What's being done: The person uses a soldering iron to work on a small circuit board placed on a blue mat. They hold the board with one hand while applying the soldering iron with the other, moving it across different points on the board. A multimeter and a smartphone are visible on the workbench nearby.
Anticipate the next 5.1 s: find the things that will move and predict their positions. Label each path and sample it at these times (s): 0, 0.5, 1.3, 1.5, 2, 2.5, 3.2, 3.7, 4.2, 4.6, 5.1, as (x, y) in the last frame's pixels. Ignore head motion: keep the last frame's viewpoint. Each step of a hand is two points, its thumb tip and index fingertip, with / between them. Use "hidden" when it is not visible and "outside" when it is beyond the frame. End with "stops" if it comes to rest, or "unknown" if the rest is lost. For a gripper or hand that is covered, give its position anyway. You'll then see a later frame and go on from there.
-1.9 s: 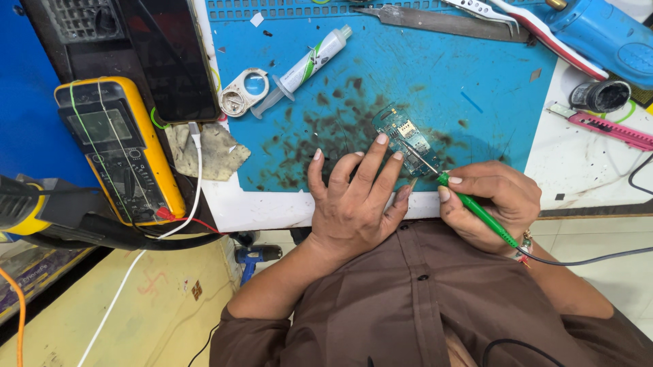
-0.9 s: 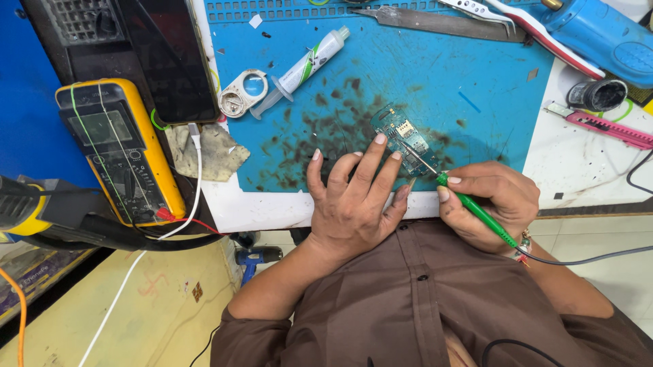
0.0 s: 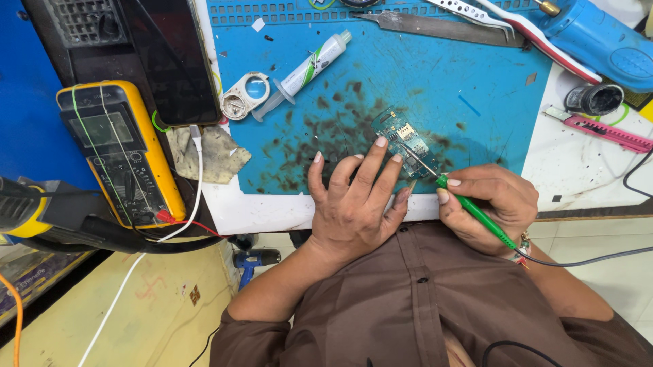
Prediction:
green soldering iron: (466, 204) (467, 203) (467, 203) (466, 204) (469, 204) (467, 202) (488, 195) (491, 211) (495, 215) (453, 209) (482, 196)
small green circuit board: (405, 145) (406, 145) (405, 144) (404, 145) (406, 144) (405, 143) (402, 137) (405, 165) (415, 169) (416, 162) (403, 141)
right hand: (439, 192)/(454, 183) (439, 190)/(455, 182) (439, 191)/(454, 183) (438, 191)/(454, 184) (440, 191)/(456, 182) (440, 190)/(454, 182) (471, 182)/(484, 173) (477, 198)/(491, 189) (476, 203)/(486, 189) (432, 204)/(441, 180) (470, 191)/(477, 172)

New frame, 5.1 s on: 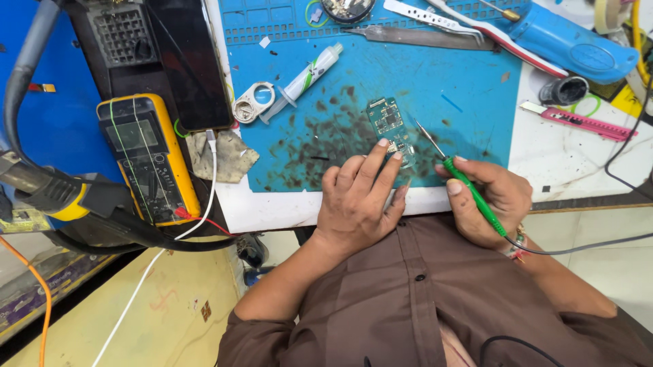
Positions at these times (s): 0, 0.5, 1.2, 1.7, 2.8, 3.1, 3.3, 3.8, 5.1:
right hand: (456, 179)/(461, 161) (448, 178)/(458, 172) (445, 177)/(455, 172) stops

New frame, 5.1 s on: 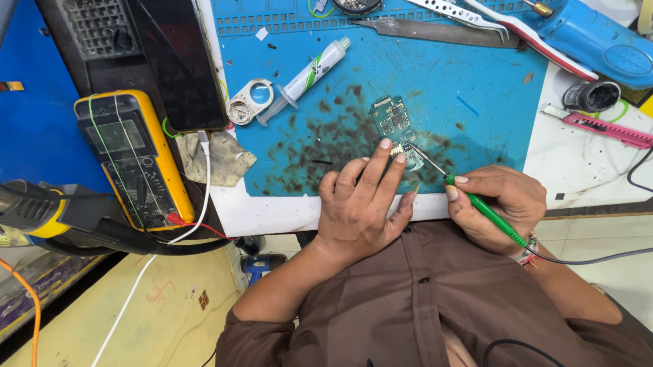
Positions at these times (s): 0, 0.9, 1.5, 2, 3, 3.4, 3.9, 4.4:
green soldering iron: (474, 201) (474, 201) (476, 201) (477, 200) (477, 199) (473, 199) (473, 197) (489, 203)
right hand: (450, 187)/(463, 181) (450, 186)/(461, 182) (451, 186)/(462, 181) (451, 186)/(462, 181) (451, 186)/(462, 181) (450, 184)/(461, 179) (450, 184)/(461, 178) (472, 187)/(485, 179)

